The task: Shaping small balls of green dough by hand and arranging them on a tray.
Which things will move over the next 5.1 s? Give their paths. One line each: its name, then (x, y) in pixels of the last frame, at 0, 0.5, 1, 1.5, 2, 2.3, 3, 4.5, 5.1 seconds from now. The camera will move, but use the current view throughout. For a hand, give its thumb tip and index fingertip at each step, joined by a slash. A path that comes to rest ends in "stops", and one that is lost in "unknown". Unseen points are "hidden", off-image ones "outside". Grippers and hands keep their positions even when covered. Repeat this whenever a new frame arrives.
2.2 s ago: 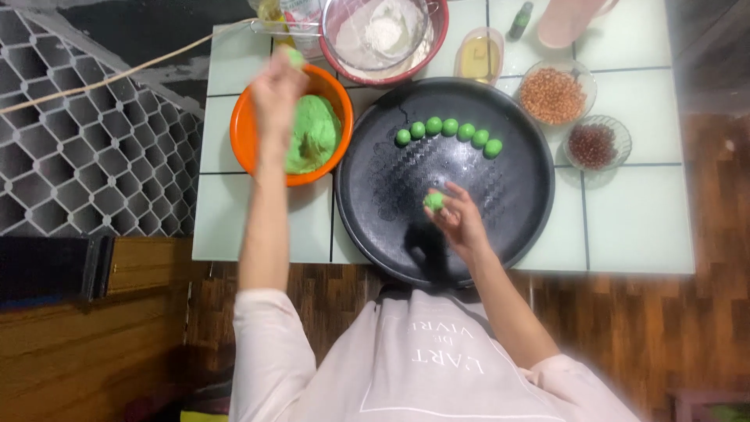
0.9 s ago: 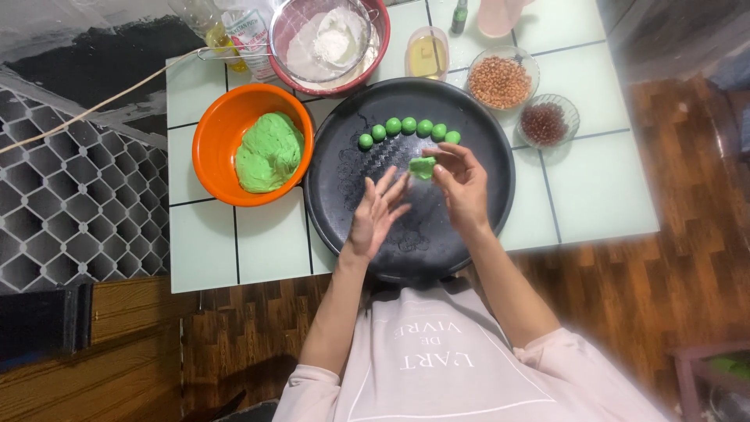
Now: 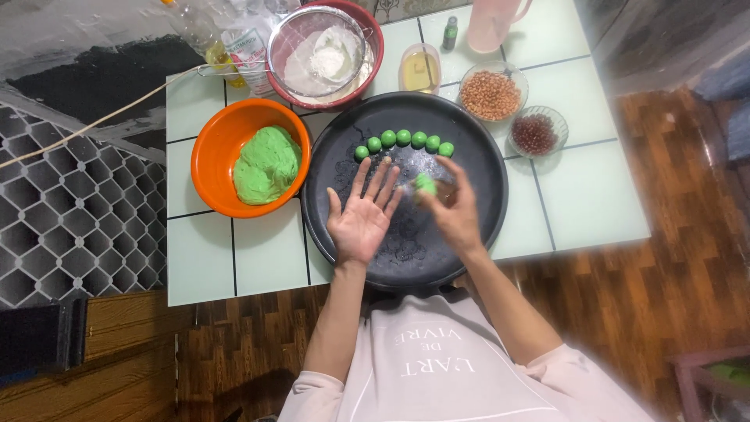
green dough ball: (424, 185) (396, 181) (364, 206) (414, 178) (431, 179) (431, 177) (423, 190) hidden (399, 195)
left hand: (325, 186)/(368, 159) (339, 188)/(394, 170) (340, 182)/(359, 198) (346, 197)/(408, 170) (363, 202)/(419, 175) (387, 206)/(417, 178) (400, 189)/(395, 181) (375, 172)/(388, 139) (379, 177)/(381, 146)
right hand: (416, 196)/(437, 152) (395, 201)/(397, 155) (405, 205)/(399, 172) (401, 176)/(404, 145) (419, 166)/(416, 138) (441, 142)/(446, 126) (430, 157)/(422, 151) (399, 197)/(408, 149) (420, 183)/(417, 145)

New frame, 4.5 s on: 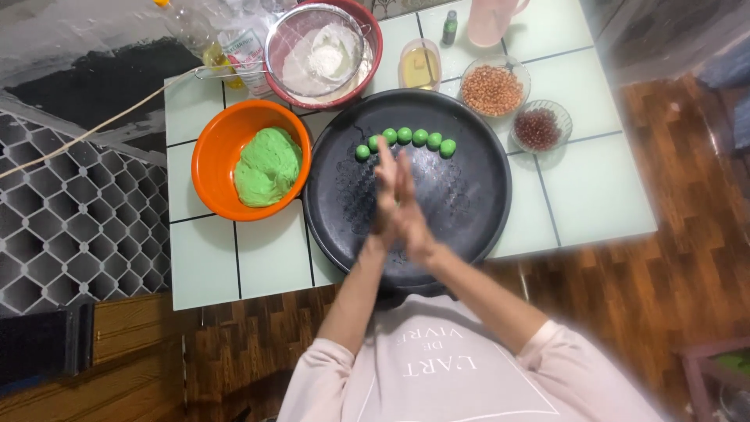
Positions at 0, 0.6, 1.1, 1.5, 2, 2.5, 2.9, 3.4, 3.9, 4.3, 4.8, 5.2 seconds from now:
green dough ball: hidden (401, 197) (395, 206) (428, 204) (408, 193) (469, 142) (425, 170) (462, 146) (456, 156) (412, 206) (399, 205) (430, 211)
left hand: (377, 175)/(390, 140) (381, 179)/(382, 147) (386, 179)/(381, 144) (432, 218)/(426, 192) (410, 194)/(408, 184) (346, 187)/(392, 155) (366, 189)/(398, 155) (432, 216)/(404, 162) (417, 200)/(408, 177) (406, 175)/(395, 137) (383, 174)/(376, 139) (422, 217)/(425, 164)
right hand: (402, 200)/(410, 151) (423, 185)/(419, 146) (407, 199)/(403, 167) (458, 147)/(450, 127) (435, 161)/(424, 147) (453, 154)/(480, 114) (410, 180)/(435, 127) (444, 142)/(458, 111) (438, 151)/(451, 122) (433, 155)/(437, 126) (434, 164)/(440, 117) (442, 152)/(448, 107)

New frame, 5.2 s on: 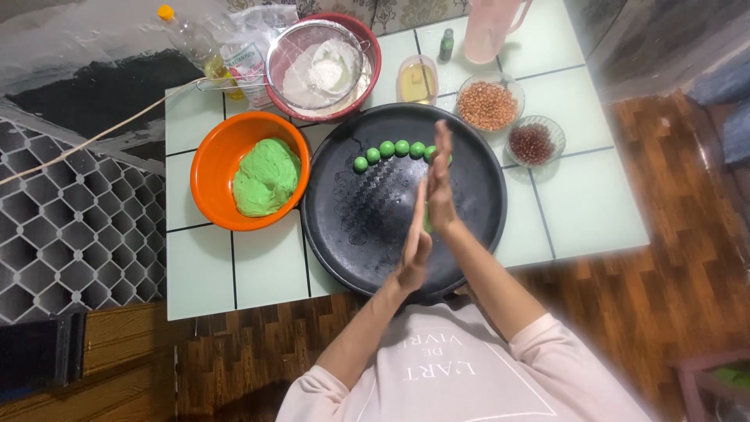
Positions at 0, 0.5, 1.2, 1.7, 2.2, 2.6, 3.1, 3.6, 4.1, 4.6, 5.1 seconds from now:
green dough ball: (428, 223) (414, 204) (421, 197) (425, 194) (425, 194) (425, 194) (425, 194) (399, 204) (367, 215) (385, 228) hidden
left hand: (420, 229)/(423, 176) (405, 202)/(410, 172) (389, 201)/(394, 203) (393, 206)/(392, 206) (386, 201)/(390, 204) (346, 168)/(382, 156) (347, 180)/(384, 167) (353, 203)/(376, 196) (358, 184)/(369, 174) (372, 203)/(389, 203) (381, 208)/(379, 172)
right hand: (440, 165)/(445, 121) (432, 166)/(440, 125) (424, 208)/(413, 186) (411, 116)/(412, 89) (405, 87)/(409, 79) (390, 164)/(379, 155) (387, 211)/(387, 192) (419, 191)/(410, 177) (369, 239)/(369, 208) (380, 199)/(379, 171) (383, 186)/(384, 148)

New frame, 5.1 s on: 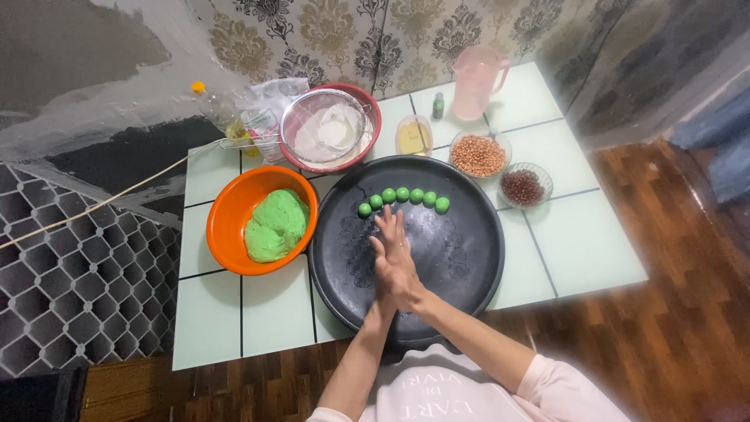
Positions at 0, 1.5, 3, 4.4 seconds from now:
green dough ball: hidden (394, 266) (394, 267) (413, 247)
left hand: (386, 245)/(384, 214) (381, 243)/(395, 249) (370, 248)/(373, 209) (417, 278)/(401, 220)
right hand: (387, 225)/(388, 192) (418, 223)/(419, 205) (400, 267)/(397, 226) (423, 212)/(421, 176)

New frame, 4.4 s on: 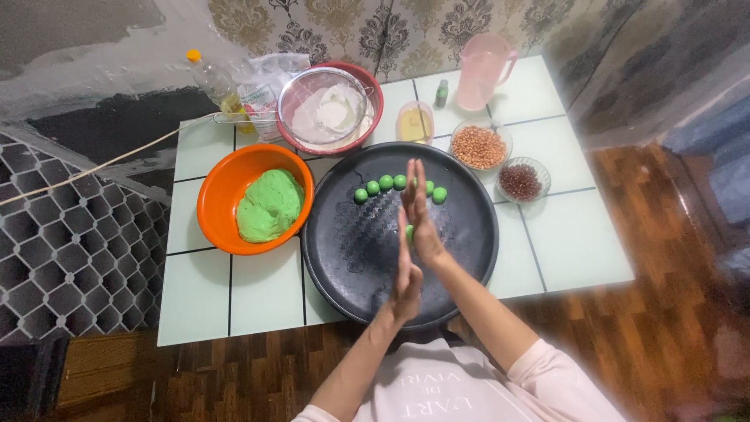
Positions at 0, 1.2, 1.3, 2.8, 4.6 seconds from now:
green dough ball: (409, 233) (380, 229) (368, 237) hidden hidden
left hand: (413, 265)/(398, 205) (364, 231)/(360, 185) (345, 221)/(344, 179) (356, 219)/(369, 183) (361, 224)/(392, 202)
right hand: (421, 198)/(421, 161) (391, 237)/(392, 196) (379, 258)/(380, 213) (381, 254)/(382, 207) (372, 212)/(384, 189)

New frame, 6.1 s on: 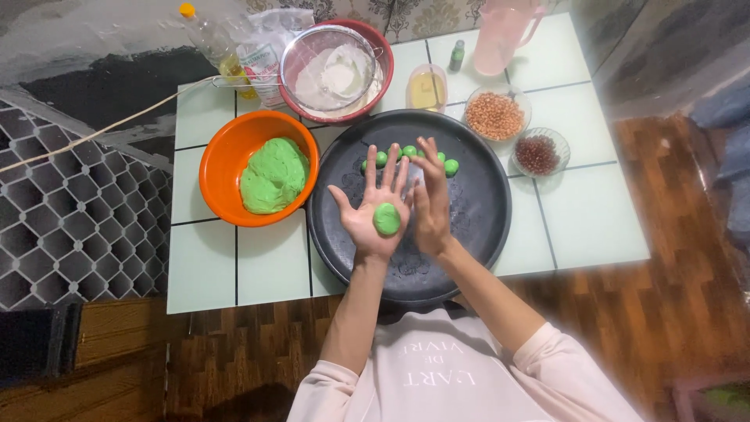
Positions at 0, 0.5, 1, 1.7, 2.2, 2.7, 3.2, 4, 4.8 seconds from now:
green dough ball: (387, 219) (395, 207) (402, 216) (433, 194) (434, 193) (423, 208) (412, 212) (411, 226) (390, 226)
left hand: (326, 186)/(371, 146) (323, 186)/(369, 151) (355, 193)/(392, 155) (451, 257)/(426, 184) (429, 218)/(418, 186) (416, 210)/(418, 207) (411, 219)/(397, 204) (390, 226)/(397, 173) (344, 187)/(389, 151)
right hand: (414, 191)/(405, 157) (397, 216)/(397, 192) (401, 214)/(403, 171) (443, 139)/(425, 133) (435, 160)/(423, 156) (421, 176)/(411, 173) (407, 190)/(397, 173) (416, 188)/(418, 146) (396, 213)/(397, 155)

